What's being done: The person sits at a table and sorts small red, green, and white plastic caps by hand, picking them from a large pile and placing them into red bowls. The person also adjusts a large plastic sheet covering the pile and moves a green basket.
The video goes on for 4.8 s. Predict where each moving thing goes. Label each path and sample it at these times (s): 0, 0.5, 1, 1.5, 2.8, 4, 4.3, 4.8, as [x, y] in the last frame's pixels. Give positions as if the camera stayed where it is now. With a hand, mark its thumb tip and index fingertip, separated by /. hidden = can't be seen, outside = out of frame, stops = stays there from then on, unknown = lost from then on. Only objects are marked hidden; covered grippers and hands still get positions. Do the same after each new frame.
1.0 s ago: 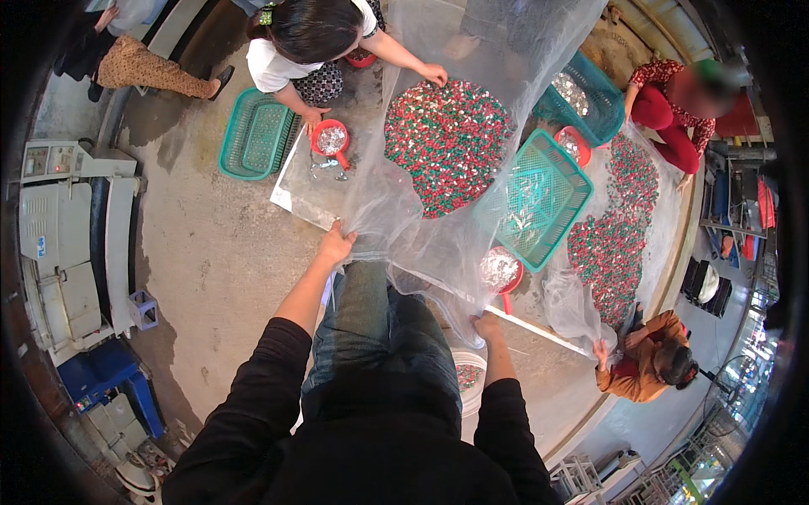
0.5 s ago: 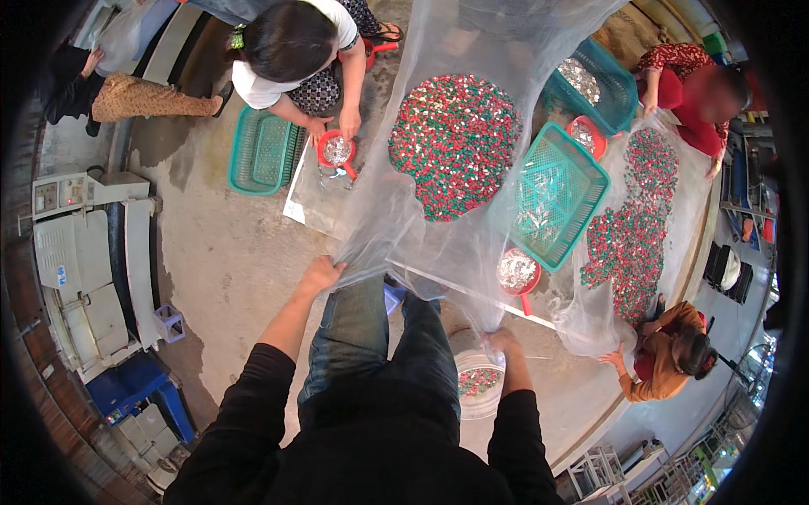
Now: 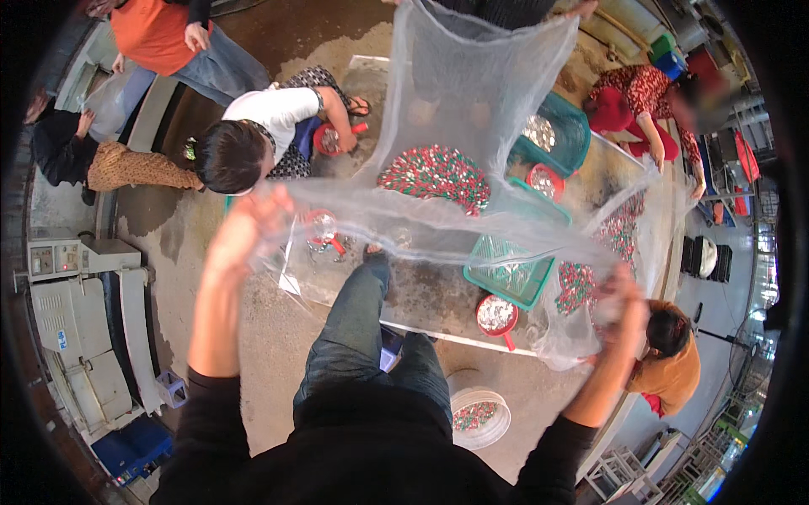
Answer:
large translucent mesh sheet: [436, 183] [432, 241] [426, 270] [426, 272] [427, 255] [420, 250] [417, 236] [419, 215]
left hand: [283, 193]/[287, 209] [279, 339]/[264, 337] [287, 368]/[273, 360] [293, 363]/[280, 356] [329, 348]/[316, 348] [331, 340]/[318, 343] [324, 307]/[325, 319] [265, 313]/[267, 329]
right hand: [628, 266]/[614, 282] [538, 375]/[531, 378] [516, 397]/[515, 400] [524, 388]/[524, 393] [494, 371]/[497, 372] [487, 376]/[485, 377] [512, 322]/[509, 325] [615, 332]/[610, 330]

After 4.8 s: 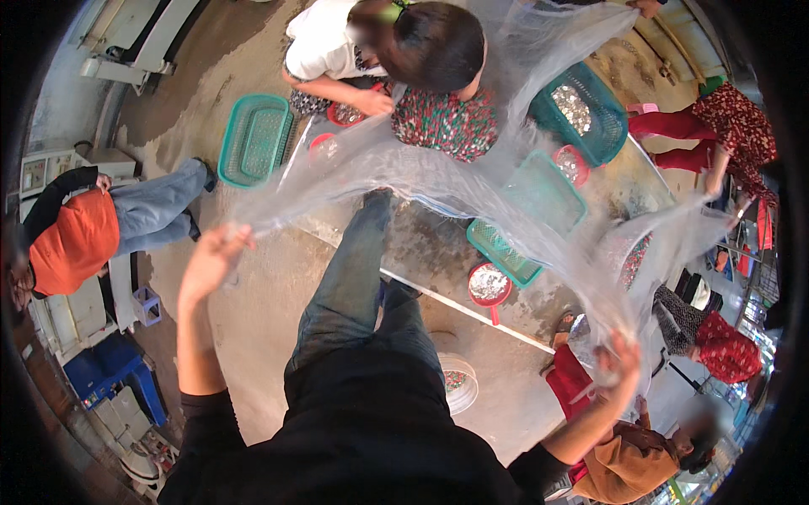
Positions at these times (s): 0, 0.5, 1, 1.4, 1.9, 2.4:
large translucent mesh sheet: [449, 151] [438, 205] [435, 220] [438, 225] [440, 226] [442, 220]
left hand: [247, 232]/[246, 251] [290, 294]/[281, 297] [291, 297]/[278, 286] [300, 287]/[286, 283] [303, 291]/[288, 287] [296, 294]/[279, 281]
right hand: [618, 340]/[612, 336] [530, 370]/[525, 365] [529, 371]/[524, 364] [527, 373]/[523, 368] [523, 373]/[519, 368] [501, 357]/[495, 347]

